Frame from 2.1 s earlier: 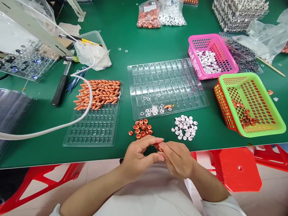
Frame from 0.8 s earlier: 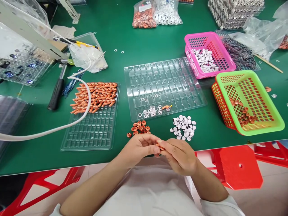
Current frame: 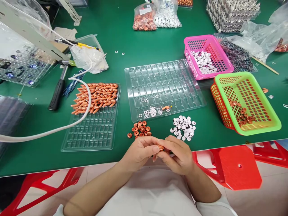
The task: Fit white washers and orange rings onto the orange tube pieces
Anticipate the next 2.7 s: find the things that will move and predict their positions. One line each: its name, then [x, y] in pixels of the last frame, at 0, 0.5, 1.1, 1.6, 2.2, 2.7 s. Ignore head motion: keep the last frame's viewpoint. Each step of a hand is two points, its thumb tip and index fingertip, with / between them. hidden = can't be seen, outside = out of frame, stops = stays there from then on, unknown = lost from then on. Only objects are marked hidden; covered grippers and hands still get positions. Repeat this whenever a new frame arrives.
left hand: [161, 148]/[164, 149] [161, 147]/[163, 149] [165, 160]/[163, 135] [164, 155]/[162, 138] [164, 157]/[162, 140] [163, 153]/[160, 136]

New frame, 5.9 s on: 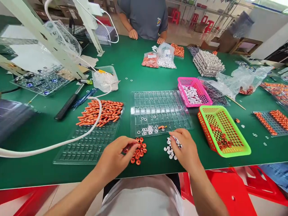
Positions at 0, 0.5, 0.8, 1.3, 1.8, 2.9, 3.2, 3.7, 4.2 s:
orange tube piece with yellow-tipped wire: [161, 127] [159, 128] [167, 141] [159, 167] [160, 158] [161, 157] [161, 157] [160, 158] [159, 159]
left hand: [137, 146]/[137, 145] [143, 152]/[146, 151] [148, 152]/[151, 148] [158, 162]/[159, 158] [157, 157]/[157, 155] [154, 157]/[161, 155] [156, 157]/[161, 154] [153, 157]/[157, 156] [152, 159]/[157, 154]
right hand: [171, 138]/[167, 135] [163, 128]/[161, 128] [165, 142]/[161, 141] [164, 166]/[159, 168] [166, 165]/[165, 157] [160, 158]/[159, 157] [162, 156]/[160, 158] [157, 161]/[158, 157] [159, 159]/[157, 161]

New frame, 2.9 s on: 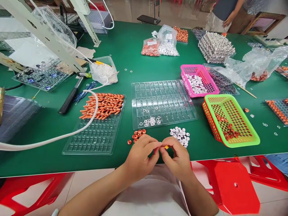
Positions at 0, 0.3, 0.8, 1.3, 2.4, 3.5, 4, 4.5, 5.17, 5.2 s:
orange tube piece with yellow-tipped wire: [163, 148] [163, 148] [163, 149] [162, 150] hidden [158, 158] [168, 161] [177, 167] [175, 158] [174, 157]
white round washer: hidden hidden hidden hidden hidden hidden hidden [169, 140] [169, 147] [169, 147]
left hand: [157, 148]/[163, 146] [159, 148]/[164, 145] [155, 147]/[160, 147] [155, 150]/[160, 145] [152, 152]/[152, 156] [148, 107]/[150, 108] [150, 133]/[153, 134] [170, 140]/[169, 140] [168, 148]/[169, 147] [168, 148]/[169, 147]
right hand: [163, 149]/[162, 148] [165, 147]/[164, 149] [161, 152]/[161, 148] [162, 150]/[160, 151] [160, 155]/[158, 157] [163, 156]/[160, 158] [172, 160]/[170, 163] [179, 164]/[178, 168] [177, 155]/[177, 158] [176, 155]/[176, 158]

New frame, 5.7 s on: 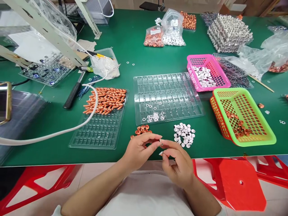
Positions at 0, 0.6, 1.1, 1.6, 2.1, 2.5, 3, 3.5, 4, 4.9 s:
orange tube piece with yellow-tipped wire: [162, 154] [163, 150] [161, 150] [162, 149] [163, 149] [162, 149] [162, 150] [161, 156] [168, 151] [168, 151]
white round washer: [161, 142] [158, 144] [158, 145] [158, 145] [158, 144] [159, 146] [162, 145] [159, 150] [170, 149] [169, 147]
left hand: [160, 143]/[162, 139] [158, 147]/[159, 143] [157, 147]/[161, 145] [158, 148]/[162, 146] [159, 145]/[160, 143] [158, 146]/[159, 146] [160, 148]/[162, 146] [158, 153]/[157, 142] [138, 138]/[135, 135] [153, 129]/[153, 132]
right hand: [166, 155]/[163, 156] [166, 145]/[166, 150] [163, 145]/[164, 150] [161, 145]/[162, 148] [164, 148]/[163, 142] [163, 149]/[162, 145] [164, 150]/[163, 145] [163, 153]/[157, 151] [172, 151]/[169, 151] [172, 151]/[169, 149]

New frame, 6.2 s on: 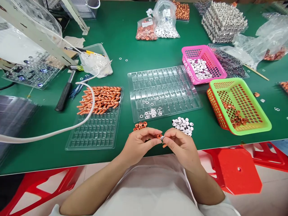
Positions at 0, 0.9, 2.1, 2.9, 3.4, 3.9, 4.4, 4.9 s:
orange tube piece with yellow-tipped wire: [165, 144] [164, 145] [161, 149] [161, 143] [161, 142] [160, 142] [160, 143] [159, 148]
orange ring cap: [159, 136] [159, 139] [159, 144] [157, 142] [158, 141] [158, 142] [158, 142] [158, 146]
left hand: [161, 140]/[161, 135] [159, 141]/[163, 137] [159, 145]/[164, 143] [159, 142]/[159, 140] [158, 142]/[160, 141] [157, 142]/[160, 141] [160, 143]/[162, 140] [158, 147]/[160, 143]
right hand: [165, 139]/[164, 141] [163, 139]/[163, 142] [160, 143]/[162, 143] [163, 143]/[162, 136] [163, 142]/[161, 137] [163, 143]/[160, 138] [164, 142]/[161, 139] [162, 145]/[157, 144]

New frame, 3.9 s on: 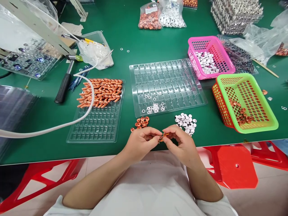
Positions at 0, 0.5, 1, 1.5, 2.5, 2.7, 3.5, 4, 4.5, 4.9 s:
orange tube piece with yellow-tipped wire: [163, 137] [163, 139] [162, 144] [162, 146] [167, 138] [165, 140] [166, 137] [163, 138] [167, 135] [166, 143]
orange ring cap: [161, 137] [161, 137] [161, 142] [162, 145] [163, 136] [167, 138] [167, 136] [164, 138] [168, 135] [166, 141]
left hand: [160, 138]/[163, 137] [163, 138]/[165, 135] [161, 143]/[164, 139] [164, 147]/[165, 145] [164, 137]/[163, 136] [163, 136]/[163, 134] [160, 136]/[166, 136] [156, 137]/[162, 137] [160, 141]/[162, 140] [167, 147]/[168, 145]
right hand: [166, 139]/[164, 134] [167, 138]/[164, 135] [166, 141]/[161, 140] [165, 145]/[160, 144] [167, 141]/[166, 134] [168, 143]/[168, 134] [172, 139]/[172, 136] [171, 140]/[171, 139] [176, 139]/[171, 138] [172, 143]/[168, 139]

